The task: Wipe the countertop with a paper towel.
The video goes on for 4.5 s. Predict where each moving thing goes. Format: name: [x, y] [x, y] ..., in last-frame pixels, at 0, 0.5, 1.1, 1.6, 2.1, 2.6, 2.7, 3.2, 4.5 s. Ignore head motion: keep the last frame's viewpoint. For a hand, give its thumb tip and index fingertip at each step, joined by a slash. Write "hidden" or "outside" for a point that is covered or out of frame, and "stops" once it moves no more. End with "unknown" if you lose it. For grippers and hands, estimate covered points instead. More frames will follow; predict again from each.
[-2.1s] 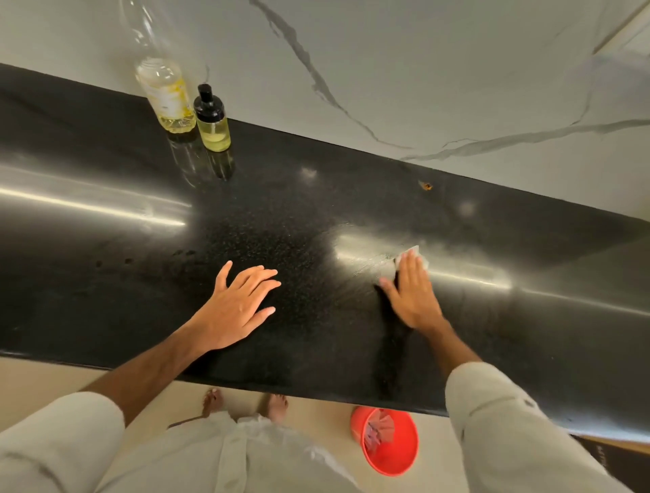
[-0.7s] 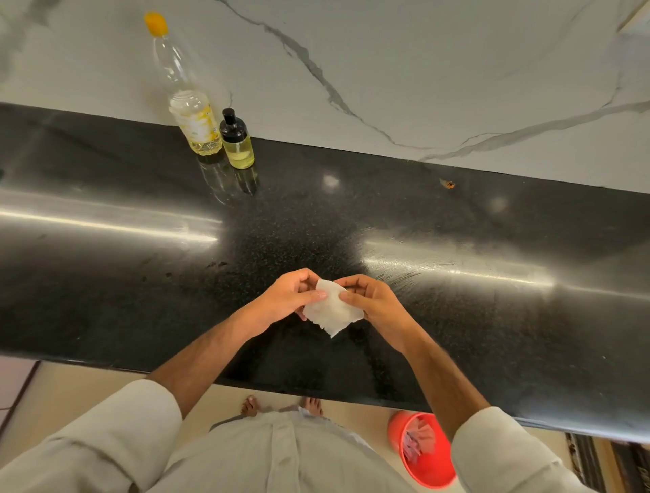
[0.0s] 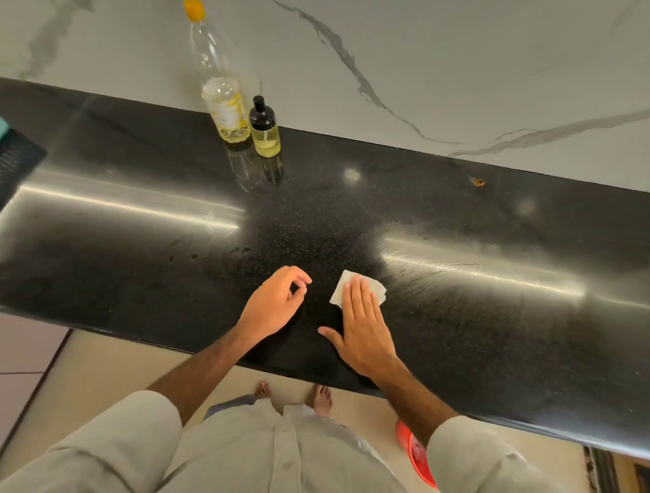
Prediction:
white paper towel: [357, 290] [226, 274] [150, 292] [207, 216] [314, 240] [246, 318] [334, 267] [288, 306] [439, 259]
left hand: [300, 290]/[307, 283] [208, 291]/[211, 288] [119, 279]/[125, 265] [116, 275]/[122, 259] [146, 269]/[160, 256] [205, 277]/[217, 259] [218, 280]/[230, 262] [275, 278]/[282, 261] [330, 292]/[337, 276]
right hand: [323, 319]/[350, 283] [205, 321]/[217, 276] [126, 341]/[149, 290] [165, 257]/[201, 225] [280, 261]/[320, 237] [241, 352]/[259, 299] [305, 301]/[333, 264] [275, 352]/[290, 299] [394, 300]/[422, 268]

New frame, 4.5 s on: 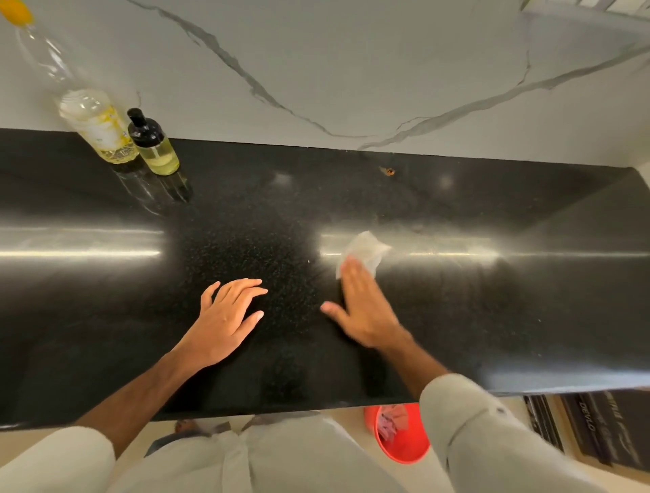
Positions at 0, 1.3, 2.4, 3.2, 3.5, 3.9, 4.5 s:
white paper towel: [363, 255] [317, 352] [455, 475] [513, 470] [480, 473] [449, 456] [428, 427]
left hand: [257, 313]/[263, 293] [279, 391]/[303, 351] [442, 464]/[445, 464] [505, 477]/[500, 449] [474, 483]/[477, 448] [439, 454]/[440, 454] [416, 458]/[415, 447]
right hand: [326, 305]/[350, 267] [326, 414]/[301, 383] [488, 478]/[474, 462] [527, 477]/[533, 466] [487, 486]/[481, 465] [452, 457]/[455, 457] [443, 459]/[439, 453]

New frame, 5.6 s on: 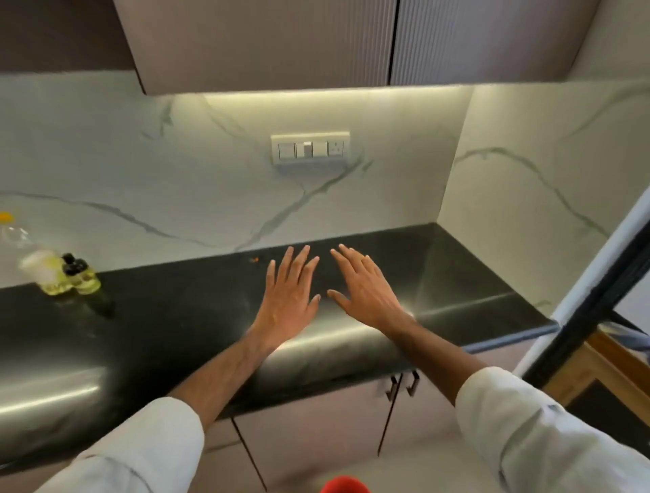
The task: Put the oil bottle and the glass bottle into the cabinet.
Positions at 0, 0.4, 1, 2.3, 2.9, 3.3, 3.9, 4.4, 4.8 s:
mauve ribbed cabinet door: [259, 43] [259, 43] outside outside hidden hidden [289, 42] stops
left hand: [318, 299]/[312, 260] [306, 173]/[296, 130] [287, 101]/[284, 5] outside unknown
right hand: [328, 290]/[337, 248] [337, 155]/[346, 108] [360, 88]/[363, 10] [397, 94]/[361, 44] [29, 197]/outside outside [38, 357]/[32, 289] outside outside/[15, 274]

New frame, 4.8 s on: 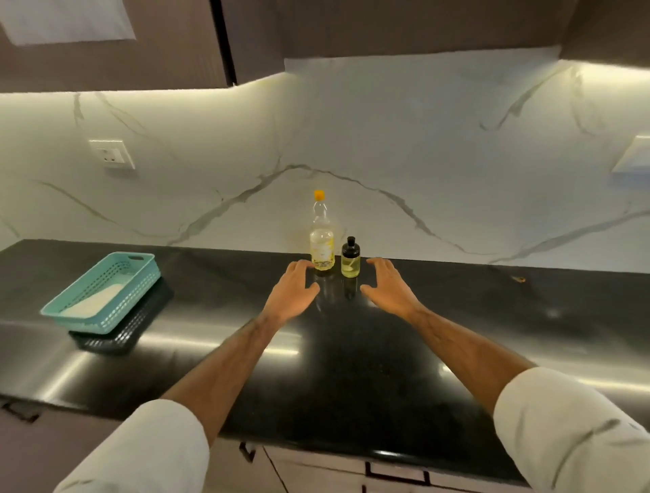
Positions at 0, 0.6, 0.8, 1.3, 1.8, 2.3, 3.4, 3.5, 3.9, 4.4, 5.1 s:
plastic oil bottle with yellow cap: [322, 234] [322, 234] [322, 229] [324, 228] [325, 231] [323, 249] hidden hidden hidden hidden outside
small glass bottle with black top: [350, 258] [350, 258] [350, 256] [351, 256] [353, 259] [363, 287] hidden hidden hidden outside outside
left hand: [318, 283]/[314, 264] [319, 252]/[305, 233] [327, 246]/[309, 230] [335, 234]/[324, 224] [336, 240]/[328, 228] [338, 271]/[336, 247] unknown
right hand: [362, 288]/[368, 262] [346, 265]/[367, 248] [341, 267]/[364, 251] [338, 265]/[353, 252] [339, 268]/[354, 254] [345, 299]/[366, 280] unknown

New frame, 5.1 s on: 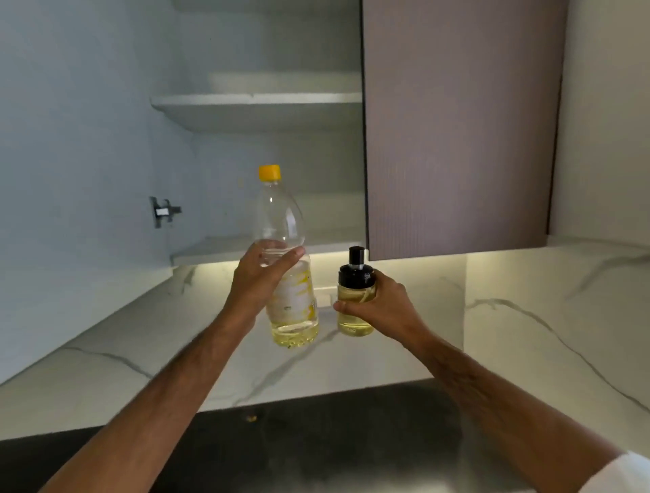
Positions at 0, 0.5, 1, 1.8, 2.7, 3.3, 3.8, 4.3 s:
plastic oil bottle with yellow cap: [284, 260] [254, 180] [263, 185] [264, 187] [247, 182] [247, 182] [247, 182] hidden
small glass bottle with black top: [356, 294] [306, 212] [302, 212] [302, 213] [296, 205] stops
mauve ribbed cabinet door: [76, 152] [76, 152] [76, 152] [76, 152] [76, 152] [76, 152] [17, 27] [164, 49]
left hand: [297, 244]/[284, 241] [269, 170]/[254, 174] [271, 174]/[253, 179] [276, 191]/[250, 187] [235, 255]/[230, 238] outside outside [192, 314]/[118, 219]
right hand: [334, 302]/[348, 277] [290, 221]/[301, 207] [285, 220]/[296, 208] [284, 219]/[298, 214] [254, 218]/[262, 190] outside/[34, 86] outside [114, 117]/[135, 89]

